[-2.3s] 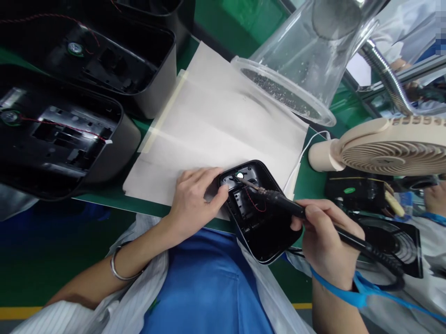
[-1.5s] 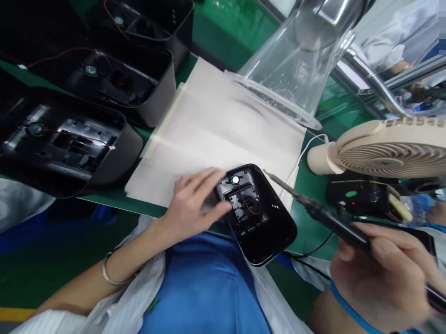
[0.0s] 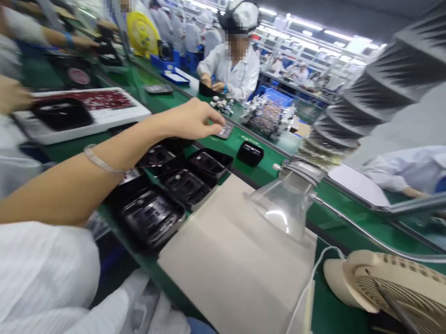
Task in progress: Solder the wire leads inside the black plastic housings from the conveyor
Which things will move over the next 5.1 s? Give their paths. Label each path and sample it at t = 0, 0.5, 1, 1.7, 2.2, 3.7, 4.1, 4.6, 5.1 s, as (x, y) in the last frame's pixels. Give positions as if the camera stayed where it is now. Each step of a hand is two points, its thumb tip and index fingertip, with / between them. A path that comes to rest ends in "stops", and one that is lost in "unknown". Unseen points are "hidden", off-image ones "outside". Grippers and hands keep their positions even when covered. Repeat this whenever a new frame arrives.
soldering iron: hidden hidden outside outside (299, 319) (303, 306) (301, 307) (299, 306) (316, 320)
black plastic housing: (148, 215) (159, 222) (267, 297) (273, 306) stops
left hand: (215, 131)/(216, 130) (120, 256)/(125, 253) (230, 324)/(239, 313) outside/(243, 276) (244, 327)/(242, 277) (246, 323)/(244, 276) (245, 321)/(242, 277) (244, 322)/(243, 277) (242, 295)/(243, 265)

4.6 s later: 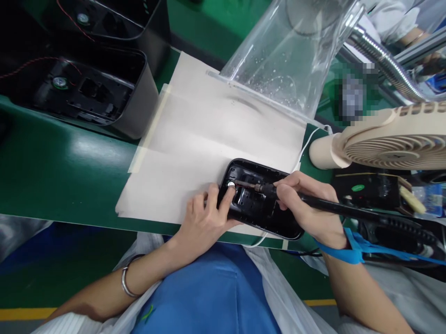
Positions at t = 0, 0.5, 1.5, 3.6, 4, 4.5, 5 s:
soldering iron: (296, 197) (317, 204) (298, 200) hidden hidden (416, 262) (364, 288)
black plastic housing: (261, 198) (263, 199) (262, 206) outside outside stops
black plastic housing: (92, 91) (92, 91) (92, 91) (92, 91) (92, 91) (139, 169) (192, 183)
black plastic housing: (115, 23) (115, 23) (115, 23) (115, 23) (103, 23) (144, 91) (149, 96)
left hand: (238, 218)/(230, 188) (232, 208)/(227, 180) (217, 193)/(227, 177) unknown
right hand: (278, 185)/(284, 201) (305, 193)/(299, 196) (278, 191)/(280, 204) unknown

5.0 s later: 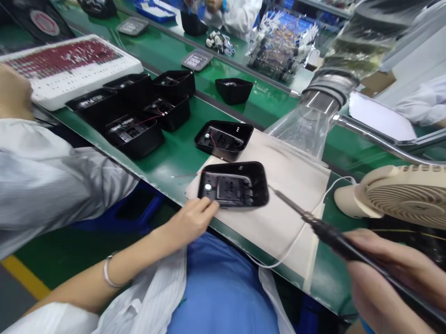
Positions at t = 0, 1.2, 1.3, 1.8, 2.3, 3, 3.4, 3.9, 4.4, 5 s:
soldering iron: (341, 244) (313, 211) (313, 211) (312, 210) (335, 215) (312, 209) (311, 207) (310, 206) stops
black plastic housing: (233, 186) (286, 219) (286, 220) (286, 221) (287, 216) (284, 219) (284, 220) stops
left hand: (210, 209)/(217, 208) (252, 222)/(251, 217) (252, 221)/(251, 217) (251, 222)/(248, 220) (258, 217)/(254, 204) (250, 197)/(257, 193) (250, 197)/(257, 192) stops
right hand: (329, 252)/(337, 237) (298, 204)/(296, 211) (299, 204)/(297, 210) (301, 204)/(298, 209) (327, 211)/(321, 211) (303, 204)/(298, 207) (305, 204)/(300, 206) (303, 203)/(299, 206) (304, 203)/(301, 204) (305, 201)/(299, 202)

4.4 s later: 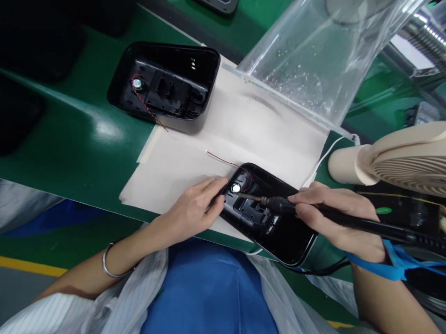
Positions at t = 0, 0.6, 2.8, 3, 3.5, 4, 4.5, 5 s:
soldering iron: (305, 210) (307, 204) outside (384, 325) (315, 233) (311, 228) (308, 224) (311, 227)
black plastic housing: (164, 86) (164, 86) (194, 137) (256, 183) (270, 196) (273, 200) stops
left hand: (222, 195)/(233, 182) (221, 191)/(233, 179) (147, 186)/(154, 179) (202, 219)/(210, 215) (235, 223)/(236, 195) (236, 219)/(236, 192) stops

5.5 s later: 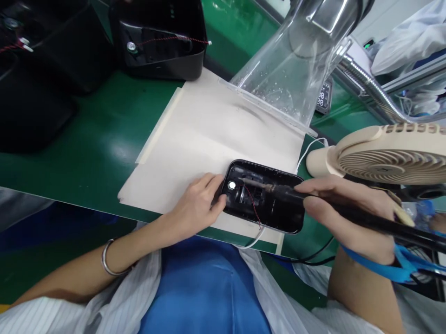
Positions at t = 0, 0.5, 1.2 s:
soldering iron: (317, 200) (293, 196) (289, 192)
black plastic housing: (263, 196) (258, 210) (258, 210)
left hand: (224, 192)/(227, 179) (217, 182)/(232, 172) (219, 180)/(232, 172)
right hand: (305, 197)/(300, 198) (277, 192)/(271, 198) (279, 191)/(274, 196)

